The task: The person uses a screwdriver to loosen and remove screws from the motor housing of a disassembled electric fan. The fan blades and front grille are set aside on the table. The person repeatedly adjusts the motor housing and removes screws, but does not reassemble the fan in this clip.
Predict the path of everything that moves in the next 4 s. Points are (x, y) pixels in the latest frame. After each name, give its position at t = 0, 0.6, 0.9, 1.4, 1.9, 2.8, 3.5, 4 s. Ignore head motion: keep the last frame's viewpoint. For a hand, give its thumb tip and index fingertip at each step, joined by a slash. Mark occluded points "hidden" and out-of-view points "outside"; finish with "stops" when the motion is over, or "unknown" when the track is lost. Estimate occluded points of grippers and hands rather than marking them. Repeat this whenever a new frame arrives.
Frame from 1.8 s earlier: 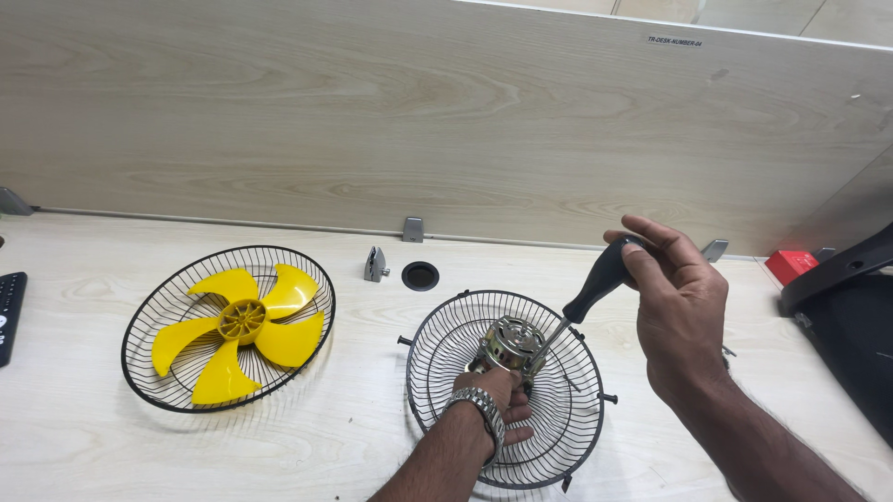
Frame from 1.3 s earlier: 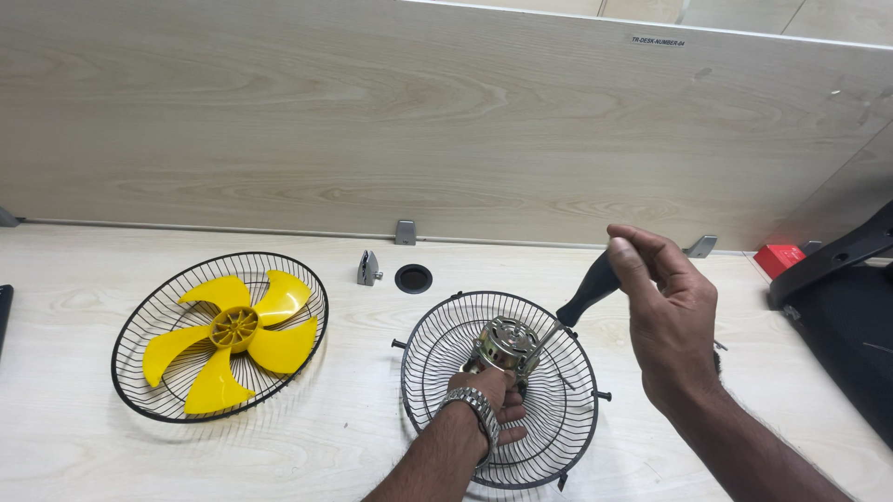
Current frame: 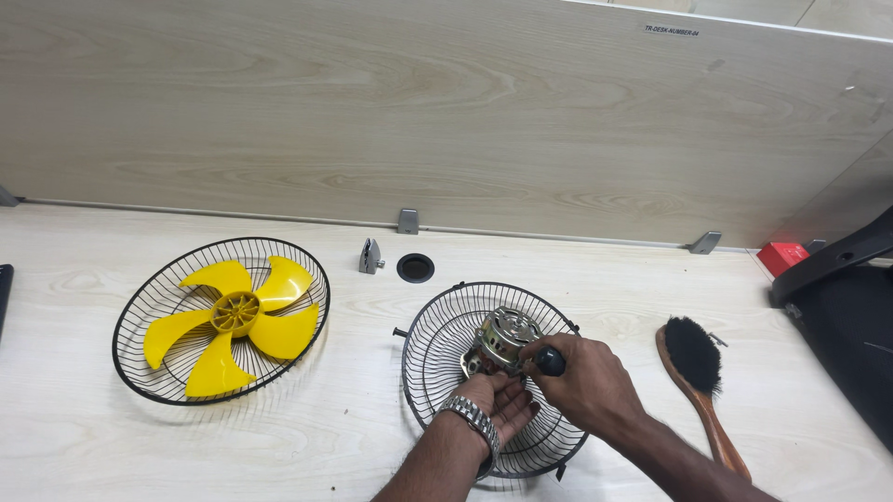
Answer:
black-handled screwdriver: (550, 363) (555, 371) (555, 360) (626, 363) (694, 426) (680, 401) (662, 391) (649, 376)
metal fan motor housing: (508, 339) (507, 337) (507, 339) (518, 342) (486, 347) stops
small silver screw: hidden hidden hidden (575, 343) (629, 365) hidden (627, 385) (627, 385)
left hand: (498, 376)/(516, 378) (498, 375)/(516, 376) (495, 376)/(510, 380) (544, 382)/(549, 389) (619, 354)/(611, 353) (619, 368)/(612, 366) (615, 374)/(607, 360) (605, 366)/(593, 348)
right hand: (534, 371)/(529, 362) (534, 371)/(525, 358) (534, 359)/(530, 340) (582, 342)/(583, 344) (641, 366)/(640, 376) (636, 366)/(642, 378) (642, 376)/(649, 334) (637, 390)/(659, 342)

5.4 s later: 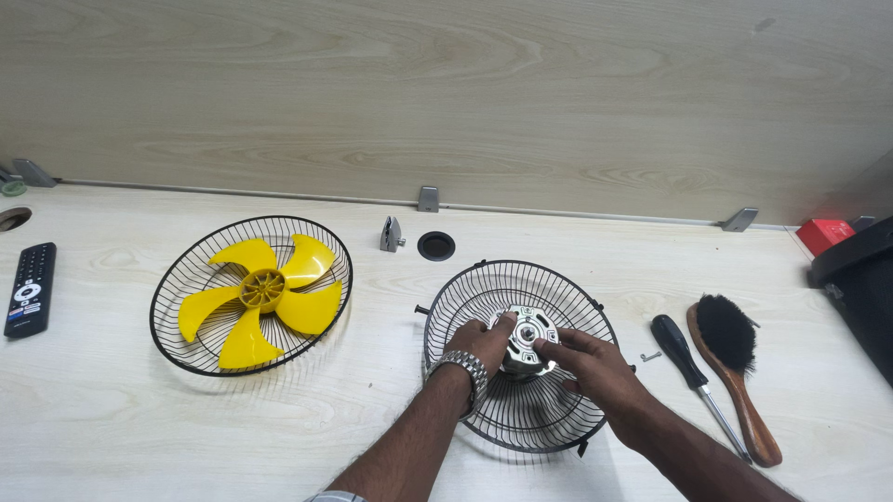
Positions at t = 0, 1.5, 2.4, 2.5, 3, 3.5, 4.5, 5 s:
black-handled screwdriver: (691, 372) (691, 372) (683, 368) (679, 373) (639, 248) (551, 257) stops
metal fan motor housing: (525, 340) (516, 332) (520, 327) (521, 326) stops
left hand: (504, 313)/(487, 336) (500, 325)/(482, 313) (503, 317)/(495, 324) (503, 316)/(495, 326) (508, 312)/(499, 324) (511, 309)/(503, 328) (531, 359)/(515, 361) (490, 365)/(491, 350)
right hand: (542, 341)/(544, 347) (546, 336)/(534, 343) (672, 380)/(692, 348) (675, 378)/(692, 347) (640, 237)/(701, 158) (552, 257)/(587, 177) (551, 258)/(582, 176) (549, 256)/(577, 176)

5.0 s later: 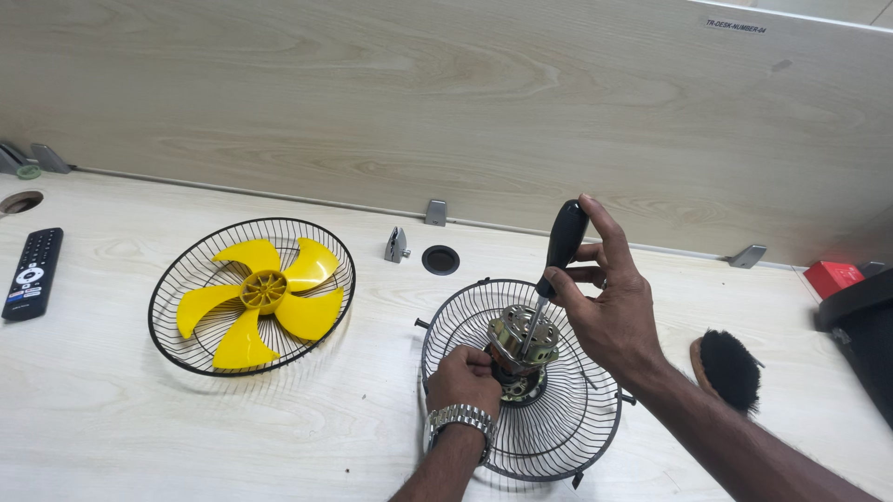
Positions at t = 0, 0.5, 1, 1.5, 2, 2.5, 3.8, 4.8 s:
black-handled screwdriver: (551, 275) (548, 275) (550, 276) (561, 278) (561, 281) (576, 288) (600, 315) (616, 335)
metal fan motor housing: (523, 339) (522, 337) (523, 338) (525, 337) (527, 341) (525, 341) (548, 365) (548, 365)
left hand: (486, 381)/(488, 365) (521, 376)/(504, 373) (527, 376)/(507, 373) (522, 378)/(510, 377) (519, 383)/(509, 381) (512, 381)/(505, 380) (551, 291)/(544, 272) (647, 318)/(642, 286)
right hand: (554, 276)/(588, 200) (552, 276)/(586, 200) (551, 276)/(585, 202) (553, 263)/(592, 208) (567, 254)/(588, 216) (601, 253)/(613, 222) (637, 280)/(646, 247) (665, 301)/(671, 273)

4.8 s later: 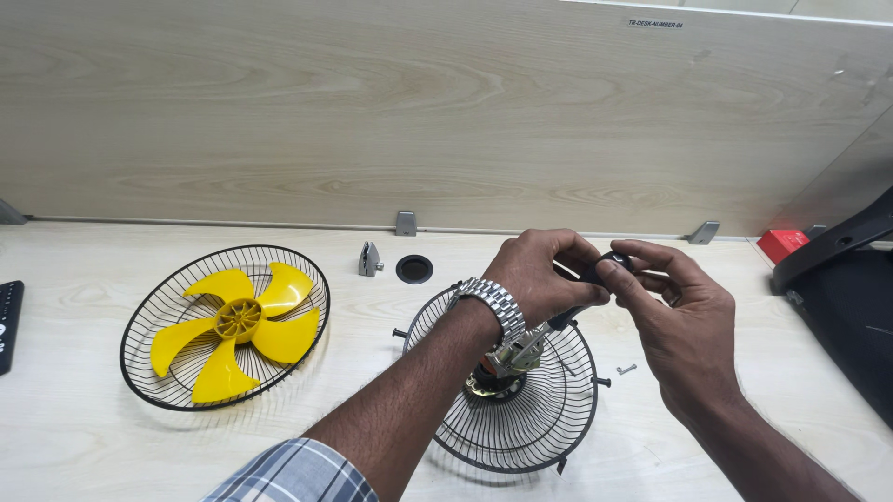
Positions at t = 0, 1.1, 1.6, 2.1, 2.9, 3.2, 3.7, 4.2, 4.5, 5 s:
black-handled screwdriver: (567, 314) (574, 281) (571, 276) (581, 276) (580, 267) (575, 279) (556, 266) stops
left hand: (599, 295)/(594, 266) (598, 287)/(588, 261) (583, 290)/(581, 264) (589, 292)/(592, 267) (589, 277)/(591, 255) (578, 271)/(578, 248) (575, 274)/(573, 251) (568, 273)/(567, 253) stops
right hand: (613, 277)/(617, 250) (594, 268)/(612, 246) (586, 274)/(607, 235) (594, 270)/(600, 244) (598, 267)/(607, 239) (603, 254)/(601, 228) (590, 245)/(585, 221) (583, 251)/(576, 228) stops

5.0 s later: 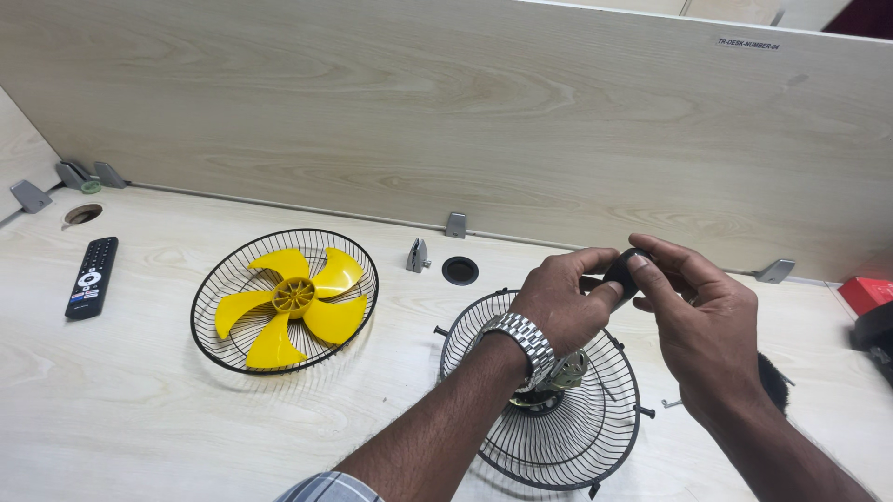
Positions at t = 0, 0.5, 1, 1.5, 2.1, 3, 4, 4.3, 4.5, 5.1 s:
black-handled screwdriver: (614, 283) (616, 285) (618, 285) (616, 283) (618, 297) (608, 322) stops
left hand: (617, 292)/(621, 268) (620, 297)/(626, 278) (614, 290)/(623, 269) (625, 296)/(624, 274) (627, 298)/(627, 268) (633, 308)/(628, 285) (635, 314)/(623, 287) (632, 302)/(638, 273) (635, 309)/(633, 284) (632, 307)/(626, 287)
right hand: (637, 271)/(635, 247) (637, 276)/(639, 248) (640, 277)/(642, 245) (637, 280)/(646, 252) (645, 276)/(650, 251) (645, 289)/(661, 252) (642, 290)/(658, 256) (652, 289)/(659, 252) (645, 287)/(655, 253) (642, 289)/(658, 260)

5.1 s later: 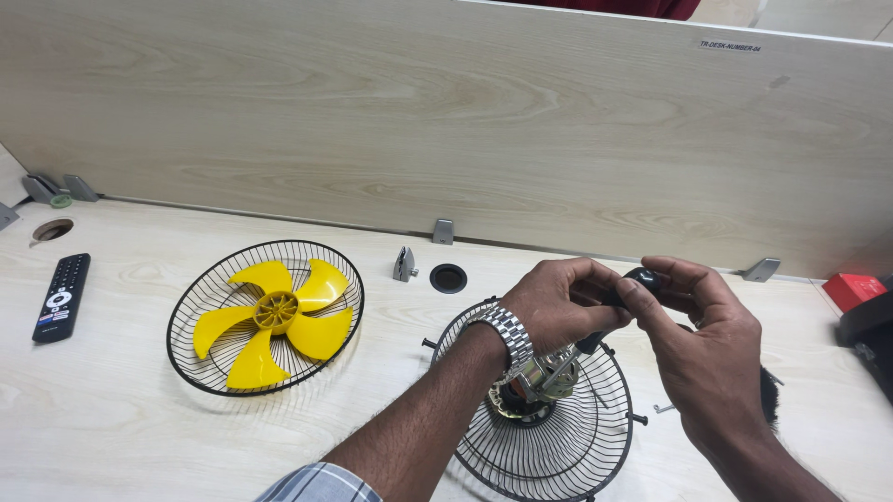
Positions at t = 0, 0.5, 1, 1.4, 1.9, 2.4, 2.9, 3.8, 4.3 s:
left hand: (624, 314)/(617, 293) (618, 305)/(611, 268) (623, 310)/(616, 282) (626, 320)/(615, 291) (631, 324)/(619, 301) (632, 330)/(619, 300) (630, 325)/(619, 295) (515, 398)/(534, 398) (517, 400)/(537, 407)

